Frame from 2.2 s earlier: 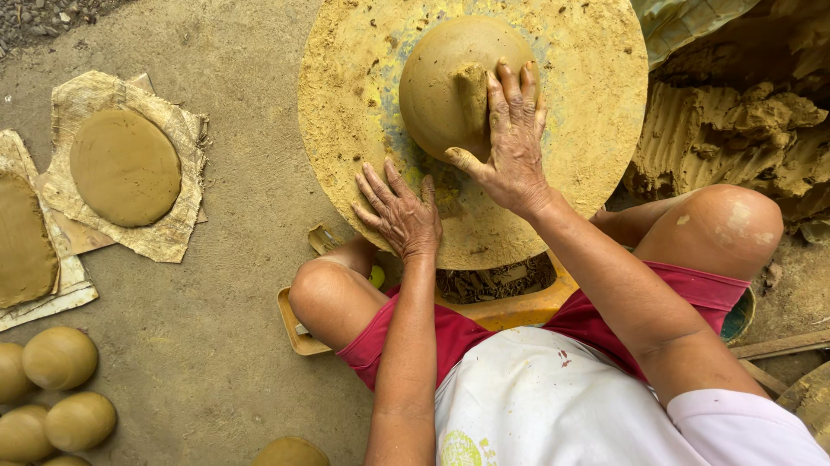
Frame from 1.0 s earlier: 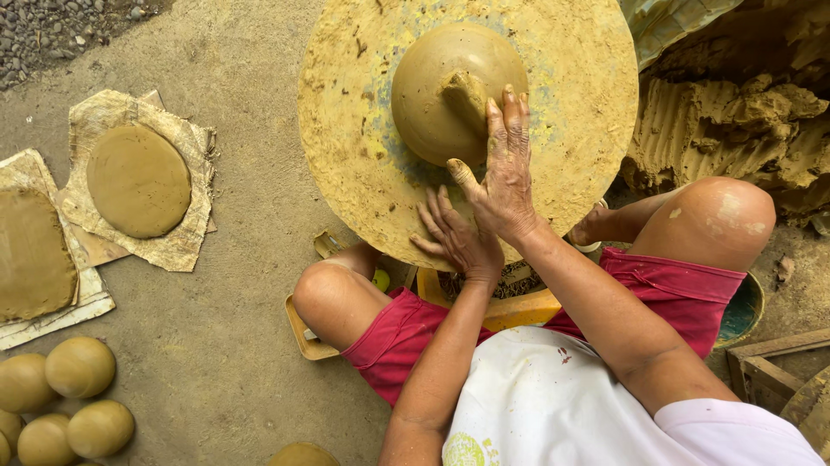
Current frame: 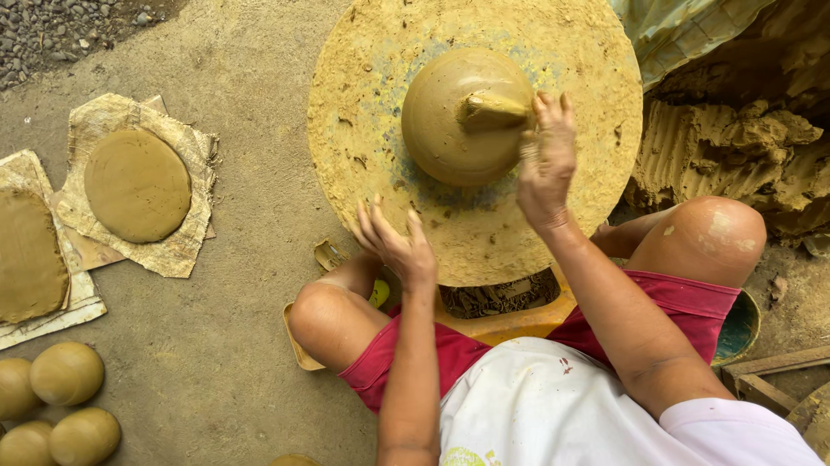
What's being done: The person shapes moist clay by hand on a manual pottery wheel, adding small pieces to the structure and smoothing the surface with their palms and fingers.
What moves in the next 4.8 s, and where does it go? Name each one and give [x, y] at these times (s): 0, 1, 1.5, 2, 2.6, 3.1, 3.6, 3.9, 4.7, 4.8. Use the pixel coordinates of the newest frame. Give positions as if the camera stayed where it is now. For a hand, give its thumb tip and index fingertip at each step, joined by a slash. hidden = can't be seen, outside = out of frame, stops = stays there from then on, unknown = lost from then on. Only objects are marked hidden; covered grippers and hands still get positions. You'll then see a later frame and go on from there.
left hand: [410, 212]/[374, 196] [405, 186]/[369, 180] [408, 186]/[372, 180] [421, 192]/[375, 185] [431, 199]/[395, 185] [379, 176]/[337, 173] [385, 181]/[345, 179] stops
right hand: [527, 133]/[535, 101] [465, 127]/[461, 98] [485, 134]/[483, 89] [533, 106]/[535, 76] [506, 132]/[501, 128] [498, 108]/[484, 86] [501, 91]/[480, 55] [510, 114]/[484, 67] [528, 112]/[486, 96] [527, 88]/[484, 77]

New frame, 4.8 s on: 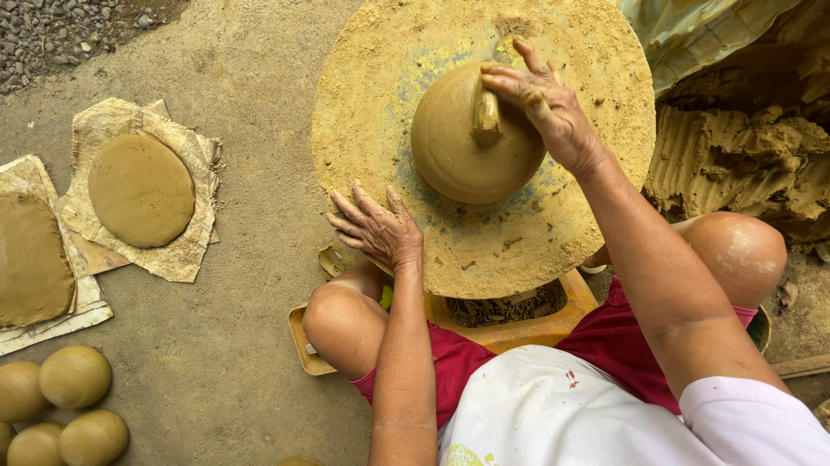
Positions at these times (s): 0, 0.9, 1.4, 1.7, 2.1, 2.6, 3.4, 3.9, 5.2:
right hand: [534, 99]/[490, 86] [504, 93]/[483, 92] [497, 70]/[479, 97] [490, 118]/[488, 131] [518, 90]/[483, 98] [532, 134]/[499, 91] [525, 131]/[498, 93] [518, 151]/[498, 105] [527, 123]/[502, 91]

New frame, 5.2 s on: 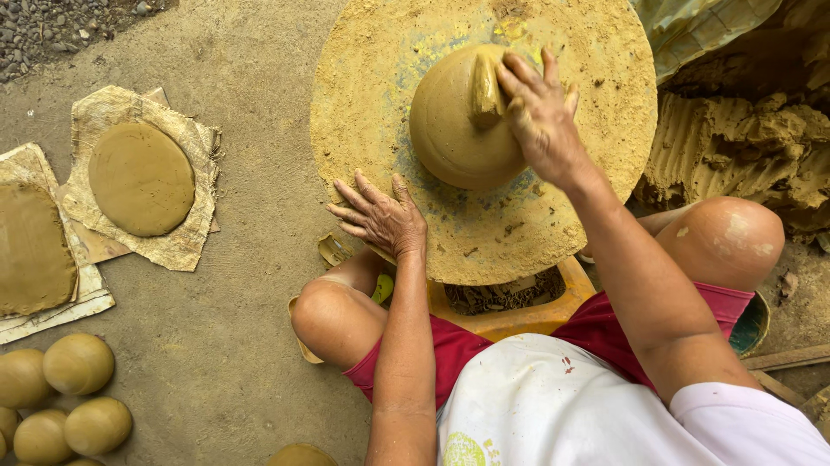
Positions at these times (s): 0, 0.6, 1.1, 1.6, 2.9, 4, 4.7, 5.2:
round clay-covered pottery wheel: [482, 122] [446, 78] [498, 107] [481, 115] [469, 112] stops
clay dome with raised ridge handle: [477, 116] [443, 74] [480, 94] [471, 106] [466, 106] [460, 102] stops
left hand: [395, 176]/[353, 173] [429, 171]/[387, 155] [441, 204]/[419, 182] [381, 148]/[336, 137] [373, 169]/[332, 162] [388, 173]/[348, 168] stops
right hand: [523, 106]/[500, 74] [757, 281]/[751, 269] [677, 311]/[683, 311] unknown

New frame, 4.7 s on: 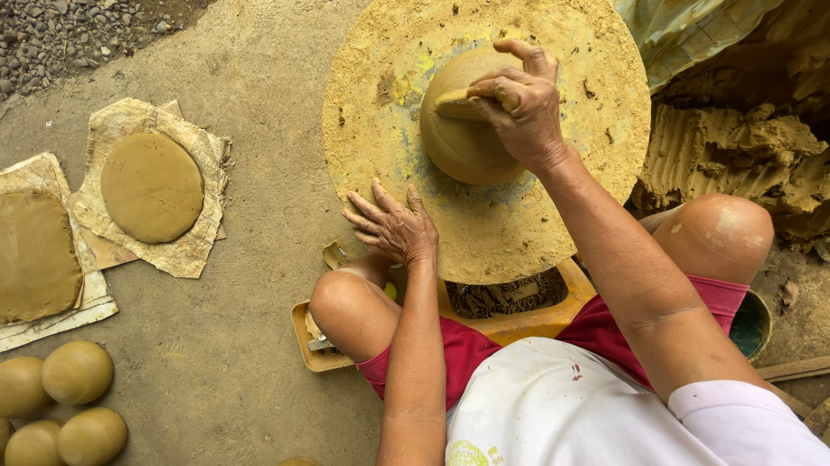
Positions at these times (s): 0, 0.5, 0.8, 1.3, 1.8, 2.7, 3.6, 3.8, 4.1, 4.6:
left hand: [412, 186]/[372, 181] [412, 187]/[371, 182] [412, 186]/[372, 181] [413, 187]/[373, 182] [415, 188]/[373, 183] [416, 188]/[374, 183] [422, 192]/[378, 187] [429, 195]/[382, 191] [441, 199]/[395, 195] [450, 203]/[409, 196]
right hand: [462, 103]/[469, 92] [451, 104]/[459, 94] [489, 100]/[497, 88] [482, 123]/[490, 90] [469, 156]/[514, 95] [477, 147]/[516, 92] [478, 151]/[512, 97] [479, 152]/[511, 96] [483, 152]/[508, 106] [498, 120]/[487, 86]

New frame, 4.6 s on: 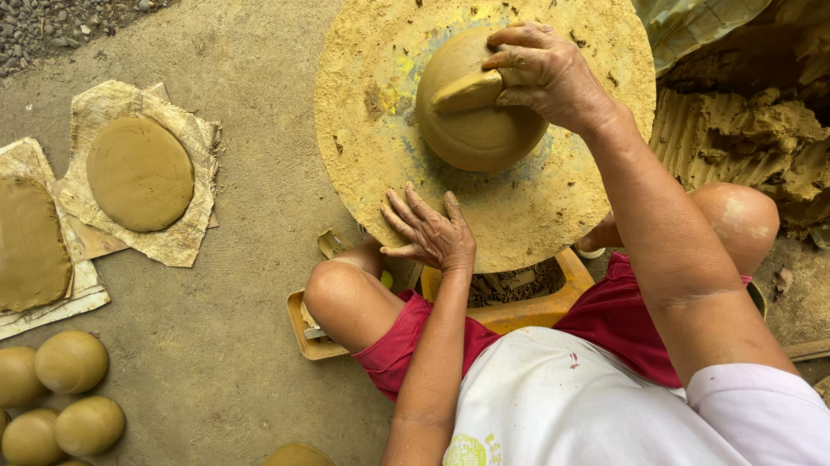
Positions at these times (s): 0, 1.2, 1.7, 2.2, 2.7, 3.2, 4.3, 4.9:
left hand: [447, 191]/[406, 185] [489, 215]/[447, 200] [550, 253]/[504, 222] [477, 222]/[466, 208] [421, 181]/[377, 175] [433, 189]/[396, 182] [439, 191]/[402, 183] [440, 189]/[402, 181]
right hand: [497, 105]/[486, 69] [444, 106]/[448, 113] [419, 177]/[420, 175] [492, 138]/[479, 81] [492, 161]/[472, 110] [480, 151]/[465, 105] [514, 46]/[466, 73] [492, 123]/[479, 75]

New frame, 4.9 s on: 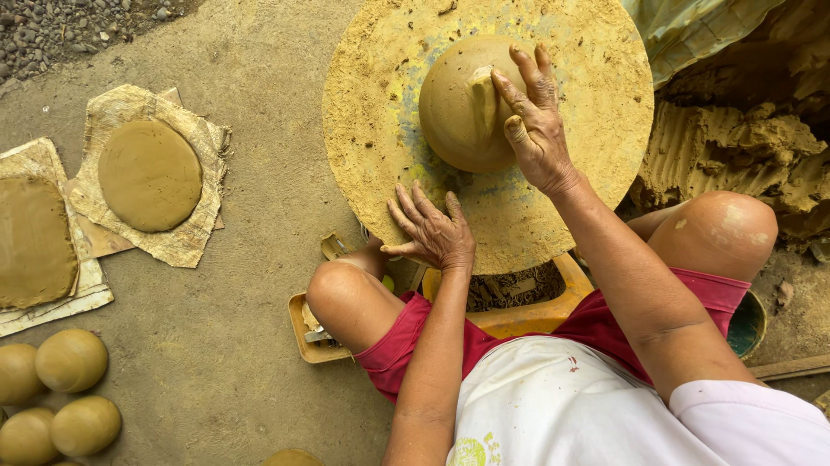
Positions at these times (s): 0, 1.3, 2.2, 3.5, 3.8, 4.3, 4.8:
left hand: [449, 189]/[412, 181] [450, 191]/[414, 181] [452, 193]/[415, 181] [431, 184]/[405, 172] [395, 188]/[378, 177] [406, 194]/[388, 181] [421, 197]/[382, 184]
right hand: [506, 121]/[493, 77] [486, 111]/[479, 88] [498, 155]/[491, 95] [501, 93]/[503, 82] [479, 133]/[471, 125] [472, 110]/[483, 107] [504, 129]/[485, 107]

